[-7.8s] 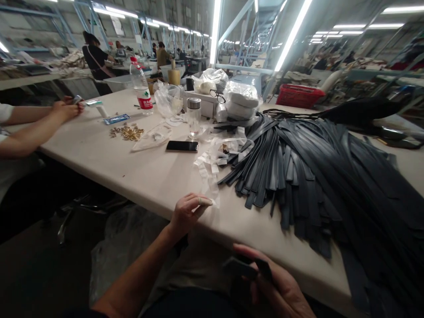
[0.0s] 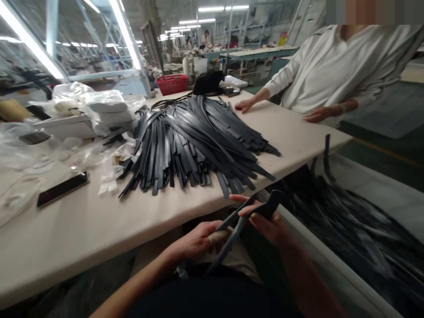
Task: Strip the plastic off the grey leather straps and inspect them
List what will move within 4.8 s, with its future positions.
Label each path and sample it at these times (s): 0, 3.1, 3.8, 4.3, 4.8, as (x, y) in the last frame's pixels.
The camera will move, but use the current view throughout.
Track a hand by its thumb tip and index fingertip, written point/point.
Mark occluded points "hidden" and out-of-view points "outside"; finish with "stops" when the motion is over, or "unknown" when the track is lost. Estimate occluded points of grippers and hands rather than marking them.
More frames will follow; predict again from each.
grey leather strap: (240, 223) (173, 241) (171, 227) (170, 219) (140, 227)
clear plastic film strip: hidden hidden (94, 180) (88, 212) (105, 232)
left hand: (228, 232)/(233, 239) (169, 234)/(180, 228) (62, 191)/(67, 192) (102, 229)/(100, 230) (119, 264)/(128, 256)

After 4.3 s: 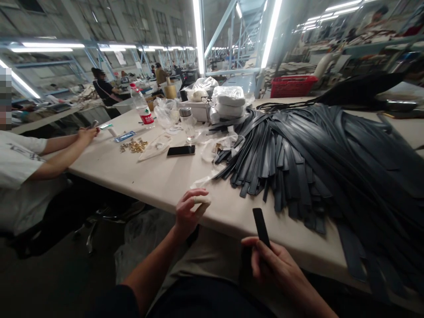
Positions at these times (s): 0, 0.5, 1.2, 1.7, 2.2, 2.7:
grey leather strap: (264, 240) (239, 227) (256, 217) (269, 255) (277, 257) (267, 262)
clear plastic film strip: (202, 183) (211, 208) (221, 199) (219, 193) (229, 197) (222, 197)
left hand: (208, 203)/(208, 203) (215, 244)/(221, 243) (242, 238)/(243, 243) (258, 207)/(252, 211) (271, 223)/(265, 223) (252, 233)/(248, 235)
right hand: (254, 239)/(239, 244) (227, 217)/(232, 237) (242, 218)/(240, 226) (259, 252)/(249, 275) (264, 252)/(254, 272) (281, 285)/(272, 297)

